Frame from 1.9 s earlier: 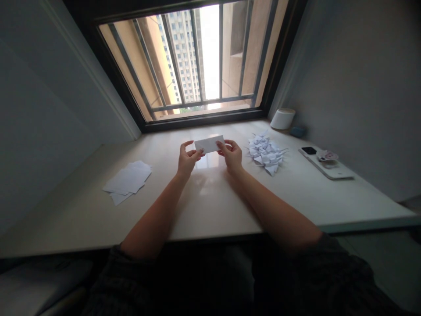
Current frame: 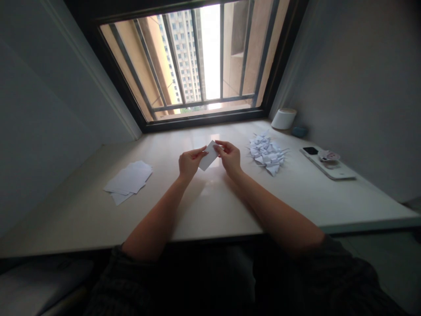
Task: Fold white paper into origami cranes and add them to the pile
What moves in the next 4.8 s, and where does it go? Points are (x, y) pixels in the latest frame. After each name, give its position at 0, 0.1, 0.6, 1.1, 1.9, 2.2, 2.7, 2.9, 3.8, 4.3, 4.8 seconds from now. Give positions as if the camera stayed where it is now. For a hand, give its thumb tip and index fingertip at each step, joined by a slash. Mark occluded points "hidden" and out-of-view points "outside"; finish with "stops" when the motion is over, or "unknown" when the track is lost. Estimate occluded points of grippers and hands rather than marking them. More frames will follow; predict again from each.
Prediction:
white origami paper: (209, 155) (209, 155) (209, 150) (204, 149) (207, 148) (210, 142) (209, 143) (208, 145) (208, 144) (205, 146) (207, 142)
left hand: (208, 153)/(204, 147) (207, 152)/(204, 147) (205, 150)/(202, 145) (199, 147)/(197, 144) (202, 147)/(194, 140) (210, 152)/(207, 151) (211, 153)/(209, 156) (210, 152)/(208, 156) (209, 154)/(208, 156) stops
right hand: (215, 145)/(215, 142) (215, 145)/(216, 141) (207, 151)/(208, 157) (205, 152)/(208, 158) (207, 152)/(211, 158) (213, 147)/(215, 154) (212, 147)/(214, 153) (221, 142)/(220, 147) (217, 147)/(219, 148) (216, 147)/(216, 151) (208, 153)/(212, 159)

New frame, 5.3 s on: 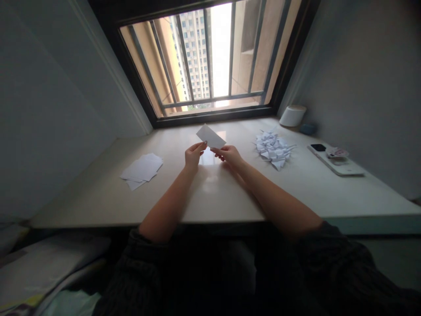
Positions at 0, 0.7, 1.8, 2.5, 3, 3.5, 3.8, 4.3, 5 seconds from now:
white origami paper: (211, 137) (205, 144) (206, 141) (209, 140) (215, 140) (216, 140) (216, 141) (209, 139) (215, 150)
left hand: (206, 143)/(206, 144) (196, 140)/(197, 143) (190, 139)/(193, 145) (197, 137)/(195, 133) (207, 144)/(202, 135) (212, 147)/(204, 135) (212, 147)/(206, 139) (205, 139)/(203, 146) (207, 142)/(206, 145)
right hand: (211, 148)/(215, 155) (207, 153)/(211, 158) (208, 151)/(210, 156) (210, 149)/(211, 153) (221, 140)/(227, 130) (222, 139)/(228, 131) (221, 140)/(226, 132) (220, 138)/(222, 135) (222, 139)/(223, 138)

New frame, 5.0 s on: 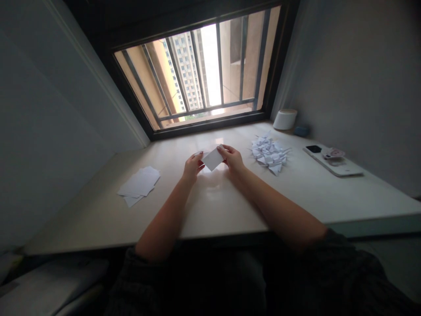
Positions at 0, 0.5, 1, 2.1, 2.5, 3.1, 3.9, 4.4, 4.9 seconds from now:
white origami paper: (212, 159) (212, 159) (212, 158) (205, 154) (206, 155) (208, 154) (214, 156) (212, 156) (210, 155)
right hand: (218, 147)/(219, 147) (217, 149)/(217, 146) (216, 150)/(217, 148) (209, 157)/(209, 151) (208, 157)/(209, 152) (212, 153)/(213, 149) (210, 155)/(213, 148) (211, 153)/(213, 148) (208, 156)/(209, 149)

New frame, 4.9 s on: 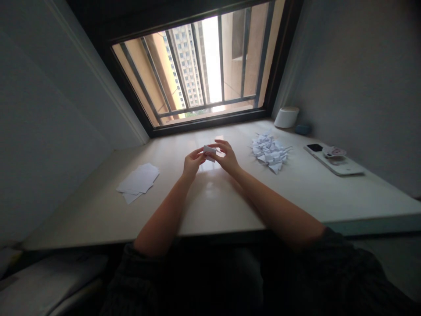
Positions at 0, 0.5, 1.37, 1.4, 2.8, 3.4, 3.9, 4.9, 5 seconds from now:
right hand: (207, 153)/(209, 146) (207, 154)/(207, 153) (212, 149)/(212, 145) (212, 149)/(212, 145) (210, 151)/(212, 155) (211, 151)/(211, 154) (213, 148)/(214, 154) (216, 144)/(215, 148) (213, 148)/(214, 153)

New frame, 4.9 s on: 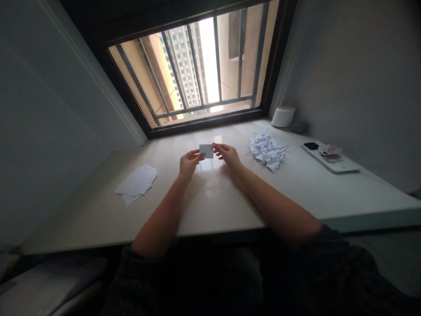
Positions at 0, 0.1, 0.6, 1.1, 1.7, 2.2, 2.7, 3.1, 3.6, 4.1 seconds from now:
left hand: (205, 153)/(202, 150) (208, 155)/(205, 151) (210, 156)/(208, 158) (211, 156)/(209, 158) (203, 151)/(204, 155) stops
right hand: (214, 145)/(213, 148) (211, 148)/(212, 153) (209, 151)/(212, 158) (211, 150)/(213, 156) (207, 152)/(208, 153) (209, 151)/(210, 152) (210, 150)/(211, 152) (211, 149)/(212, 153) (213, 148)/(214, 152) (222, 143)/(221, 147)

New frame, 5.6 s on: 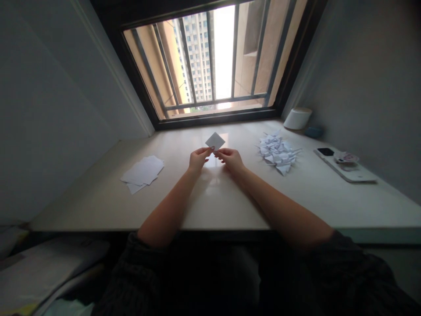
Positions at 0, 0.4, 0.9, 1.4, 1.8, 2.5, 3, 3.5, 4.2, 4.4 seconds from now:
white origami paper: (215, 141) (213, 143) (213, 141) (227, 137) (215, 147) (212, 146) (212, 146) (215, 148) (219, 144) (217, 143)
left hand: (214, 148)/(212, 151) (207, 143)/(205, 147) (210, 145)/(209, 150) (211, 147)/(209, 152) (207, 140)/(213, 145) (211, 146)/(211, 146) stops
right hand: (214, 151)/(215, 154) (212, 153)/(215, 156) (217, 148)/(218, 152) (232, 141)/(232, 145) (224, 147)/(223, 150) (219, 147)/(220, 143) (214, 153)/(215, 147) (217, 147)/(218, 151) (221, 143)/(221, 147) (219, 145)/(218, 145)

